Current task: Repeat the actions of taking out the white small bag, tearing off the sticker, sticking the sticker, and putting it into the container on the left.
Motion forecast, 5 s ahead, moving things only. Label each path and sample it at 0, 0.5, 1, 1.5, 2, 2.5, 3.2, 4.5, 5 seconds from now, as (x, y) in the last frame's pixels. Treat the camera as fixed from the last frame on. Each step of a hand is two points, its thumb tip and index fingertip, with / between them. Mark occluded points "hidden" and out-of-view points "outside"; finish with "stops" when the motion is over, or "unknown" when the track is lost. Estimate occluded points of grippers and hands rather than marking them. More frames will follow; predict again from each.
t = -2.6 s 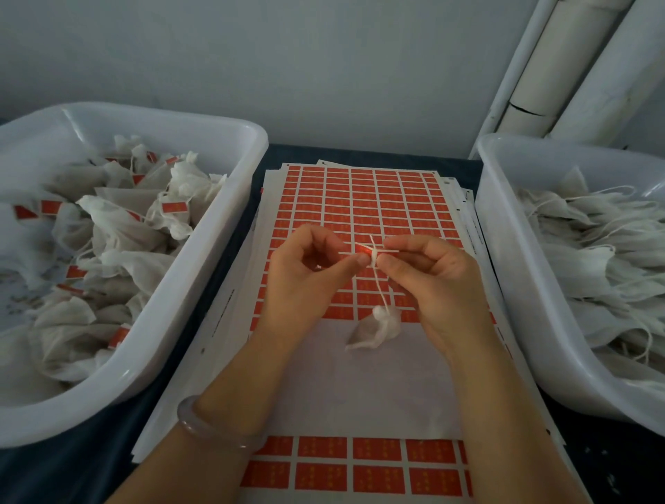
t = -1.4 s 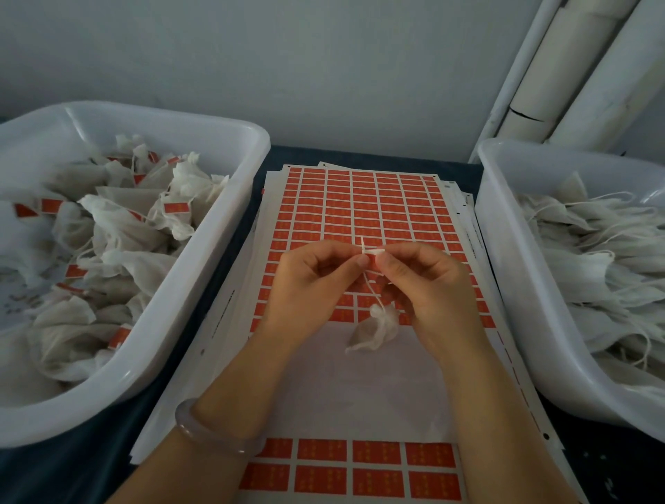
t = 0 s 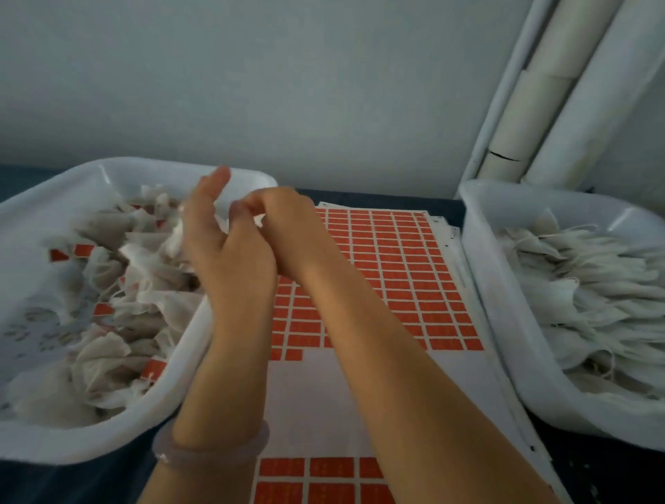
small white drawstring bag: hidden (556, 271) (459, 254) (349, 322) (362, 318) (361, 326) (363, 312) (380, 352) (368, 358)
left hand: (233, 201)/(222, 163) (534, 274)/(549, 245) (482, 215)/(461, 219) (365, 289)/(351, 293) (355, 280)/(362, 300) (350, 303)/(362, 272) (337, 278)/(355, 279) (378, 324)/(386, 327) (370, 317)/(376, 325)
right hand: (235, 212)/(232, 212) (538, 303)/(554, 280) (466, 190)/(472, 181) (352, 294)/(352, 287) (366, 292)/(367, 265) (361, 296)/(355, 282) (380, 296)/(372, 295) (369, 305)/(362, 303) (360, 322)/(354, 315)

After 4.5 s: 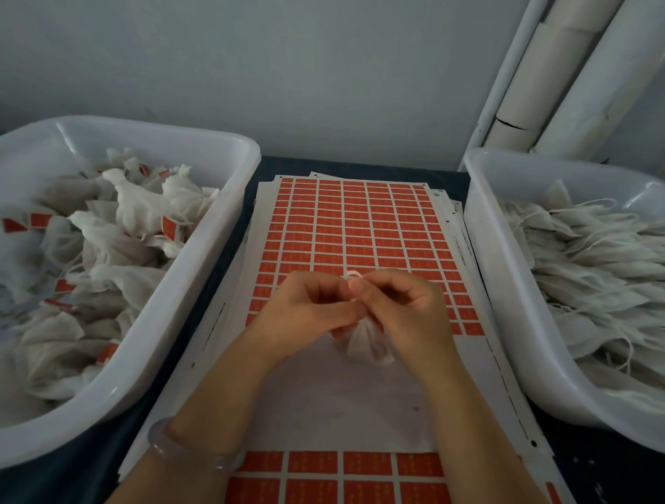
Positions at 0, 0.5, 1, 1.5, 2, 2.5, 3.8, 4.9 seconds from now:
small white drawstring bag: (366, 338) (353, 344) (347, 337) (349, 336) (348, 328) (348, 326) (345, 334) (396, 283)
left hand: (366, 305)/(375, 309) (356, 299)/(362, 307) (350, 295)/(347, 286) (345, 295)/(353, 304) (341, 291)/(348, 301) (342, 283)/(353, 296) (352, 291)/(358, 312) (290, 329)/(297, 313)
right hand: (354, 284)/(347, 283) (346, 303)/(339, 296) (354, 299)/(356, 305) (351, 294)/(355, 300) (342, 293)/(343, 290) (364, 282)/(359, 281) (402, 263)/(407, 263) (293, 346)/(307, 312)

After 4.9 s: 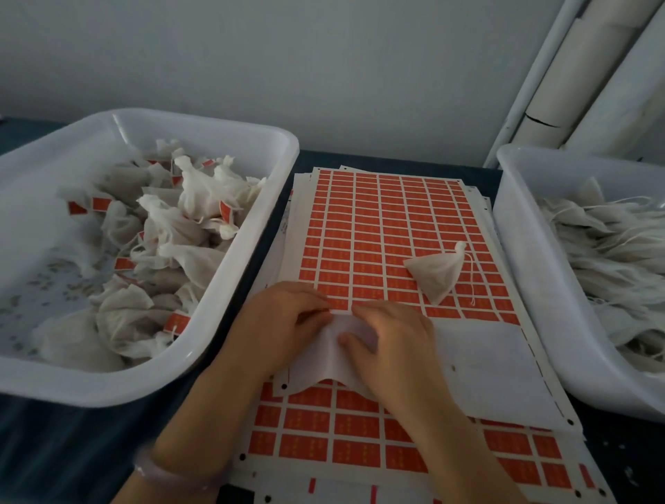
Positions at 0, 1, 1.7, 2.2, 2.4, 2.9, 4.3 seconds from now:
small white drawstring bag: (436, 273) (436, 273) (436, 273) (420, 287) (421, 274) (391, 311) (396, 336)
red sticker label: hidden (314, 302) (378, 282) (452, 255) (459, 252) (386, 309) (408, 278)
left hand: (330, 311)/(335, 297) (318, 288)/(316, 289) (373, 273)/(379, 280) (454, 263)/(466, 246) (441, 235)/(448, 230) (381, 265)/(367, 263) (413, 300)/(431, 256)
right hand: (334, 326)/(345, 296) (330, 337)/(335, 305) (382, 285)/(374, 277) (468, 253)/(452, 248) (470, 251)/(467, 252) (383, 301)/(385, 301) (412, 275)/(409, 271)

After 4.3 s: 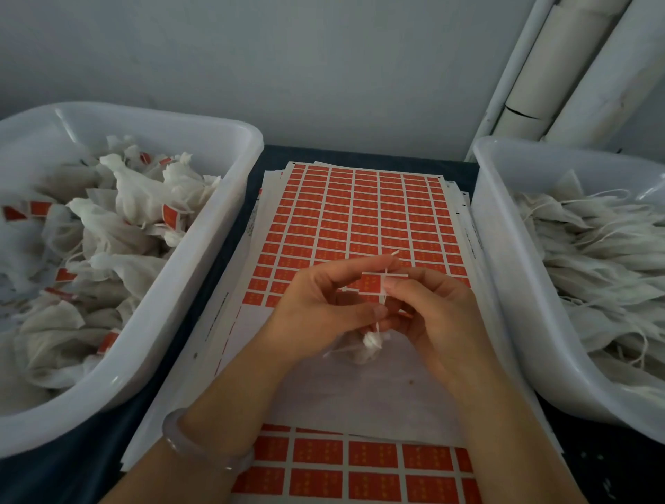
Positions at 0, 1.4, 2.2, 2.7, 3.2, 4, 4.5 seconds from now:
small white drawstring bag: (363, 346) (363, 339) (362, 338) (364, 339) (363, 338) (361, 337) (342, 313)
red sticker label: (374, 284) (379, 275) (377, 273) (377, 274) (373, 274) (367, 274) (340, 252)
left hand: (379, 307)/(397, 260) (371, 274)/(383, 252) (366, 277)/(379, 259) (367, 275)/(380, 263) (363, 273)/(375, 273) (362, 266)/(372, 265) (334, 243)/(332, 254)
right hand: (379, 280)/(375, 276) (380, 271)/(370, 264) (385, 273)/(386, 261) (377, 277)/(389, 274) (381, 274)/(380, 263) (377, 272)/(376, 260) (333, 300)/(333, 295)

